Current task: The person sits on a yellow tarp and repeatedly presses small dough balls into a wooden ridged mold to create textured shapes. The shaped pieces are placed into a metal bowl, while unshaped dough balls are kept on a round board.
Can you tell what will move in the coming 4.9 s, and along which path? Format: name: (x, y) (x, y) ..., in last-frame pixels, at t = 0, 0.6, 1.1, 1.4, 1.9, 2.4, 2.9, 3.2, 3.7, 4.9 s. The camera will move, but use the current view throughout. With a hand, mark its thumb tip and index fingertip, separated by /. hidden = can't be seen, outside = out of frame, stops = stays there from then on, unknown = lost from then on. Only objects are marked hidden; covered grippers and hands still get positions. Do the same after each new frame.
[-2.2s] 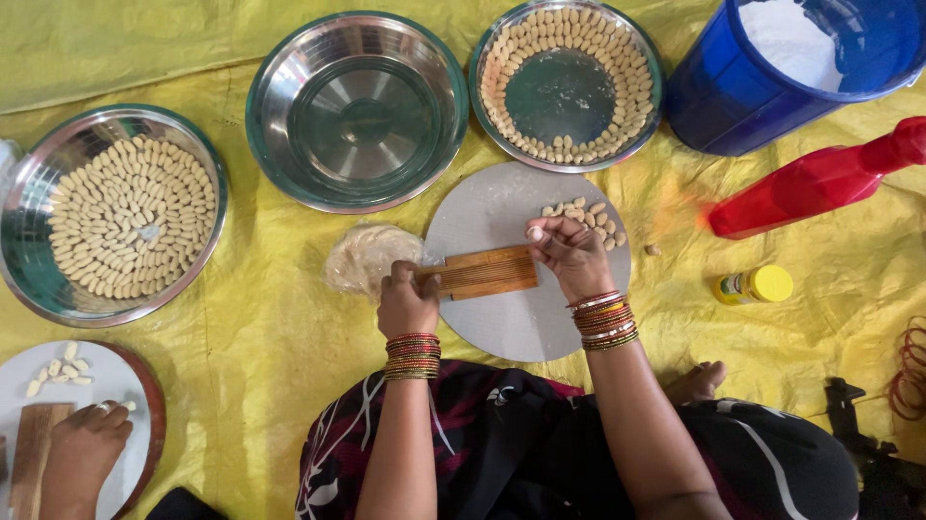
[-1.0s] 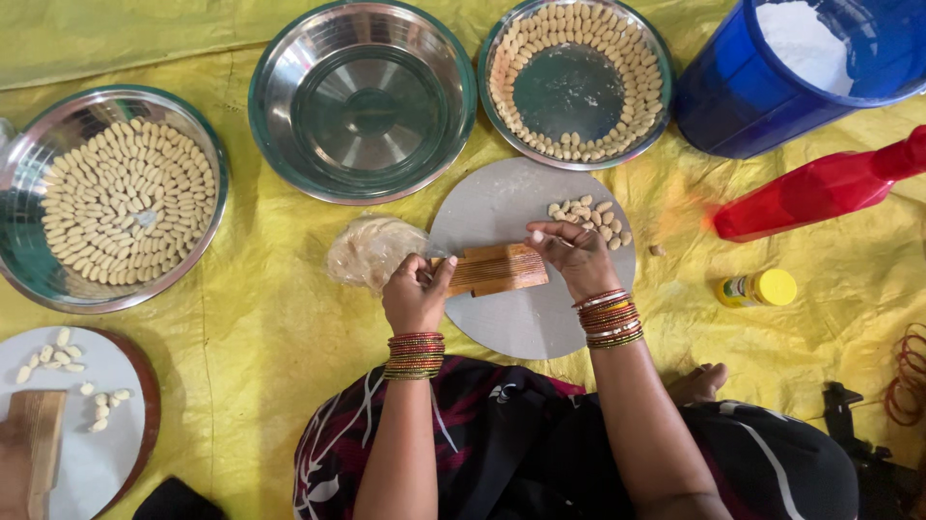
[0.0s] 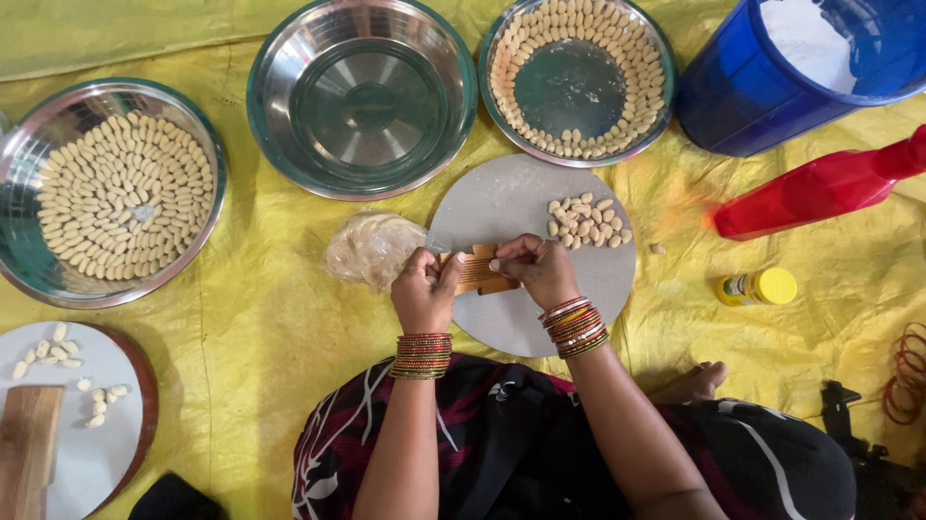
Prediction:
small dough ball: (495, 266) (504, 263) (514, 259) (518, 259) (524, 259) (520, 257) (535, 262) hidden hidden hidden
left hand: (461, 252)/(438, 277) (458, 252)/(436, 276) (458, 252)/(438, 277) (458, 252)/(438, 277) (458, 253)/(437, 276) (456, 252)/(434, 275) (453, 253)/(431, 275) (442, 273)/(426, 278) (459, 257)/(468, 247) (477, 261)/(461, 234)
right hand: (497, 266)/(500, 258) (506, 263)/(511, 258) (520, 259)/(521, 254) (527, 259)/(528, 253) (533, 258)/(538, 255) (512, 265)/(521, 255) (537, 270)/(536, 254) (579, 232)/(577, 221) (472, 304)/(472, 278) (490, 270)/(480, 265)

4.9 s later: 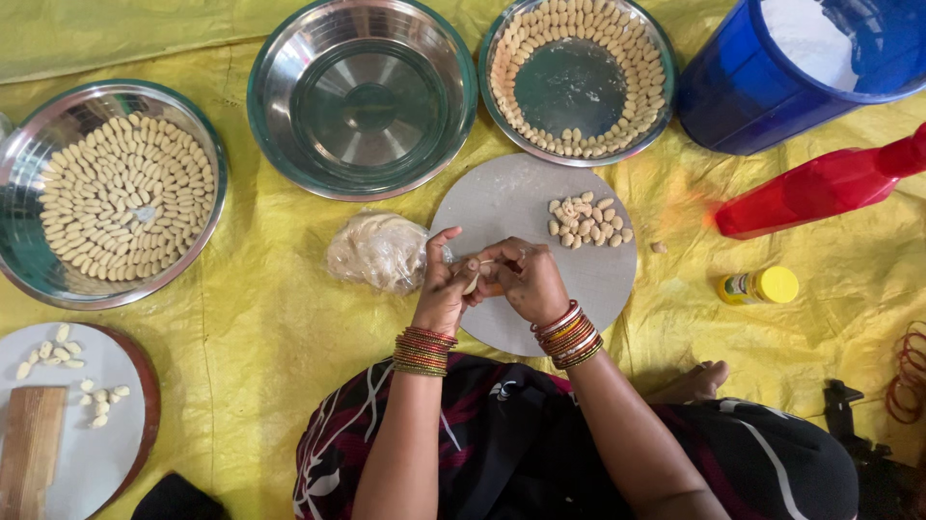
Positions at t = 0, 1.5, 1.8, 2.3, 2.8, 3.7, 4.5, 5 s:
ridged wooden mold: (491, 273) (493, 274) (490, 275) (495, 271) (477, 258) stops
small dough ball: (473, 266) (528, 235) (527, 247) (527, 241) (541, 237) (491, 257) (501, 255) (507, 255)
left hand: (475, 259)/(459, 233) (443, 277)/(417, 262) (437, 280)/(414, 265) (475, 270)/(450, 288) (443, 252)/(426, 275) stops
right hand: (488, 268)/(478, 263) (528, 232)/(519, 240) (529, 247)/(520, 231) (529, 242)/(528, 240) (540, 237)/(542, 232) (489, 259)/(494, 252) (506, 254)/(511, 250) (518, 254)/(520, 252)

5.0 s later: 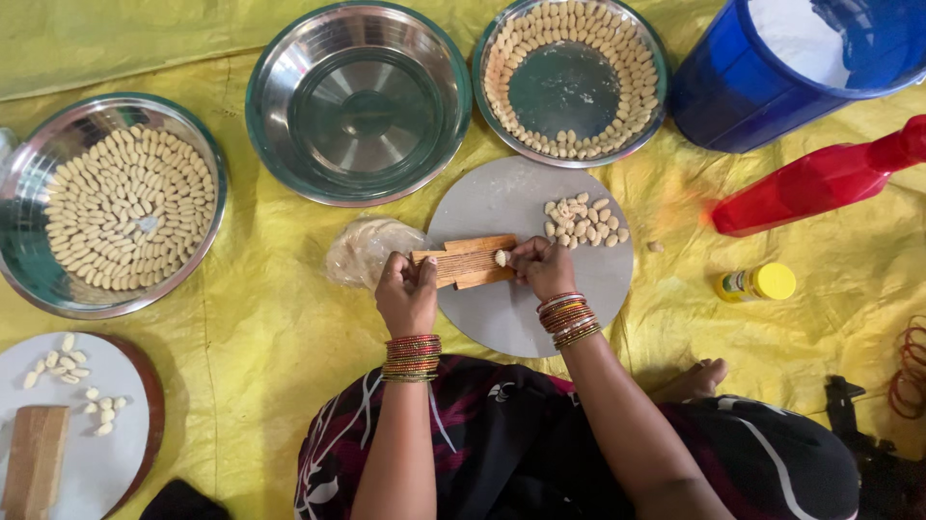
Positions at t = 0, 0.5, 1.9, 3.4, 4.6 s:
small dough ball: hidden hidden hidden (475, 282) (514, 243)
left hand: (431, 258)/(415, 280) (430, 258)/(414, 281) (416, 281)/(402, 289) (468, 265)/(468, 247) (452, 266)/(433, 231)
right hand: (513, 258)/(515, 256) (496, 263)/(502, 256) (511, 271)/(514, 264) (481, 285)/(471, 271) (523, 247)/(516, 236)

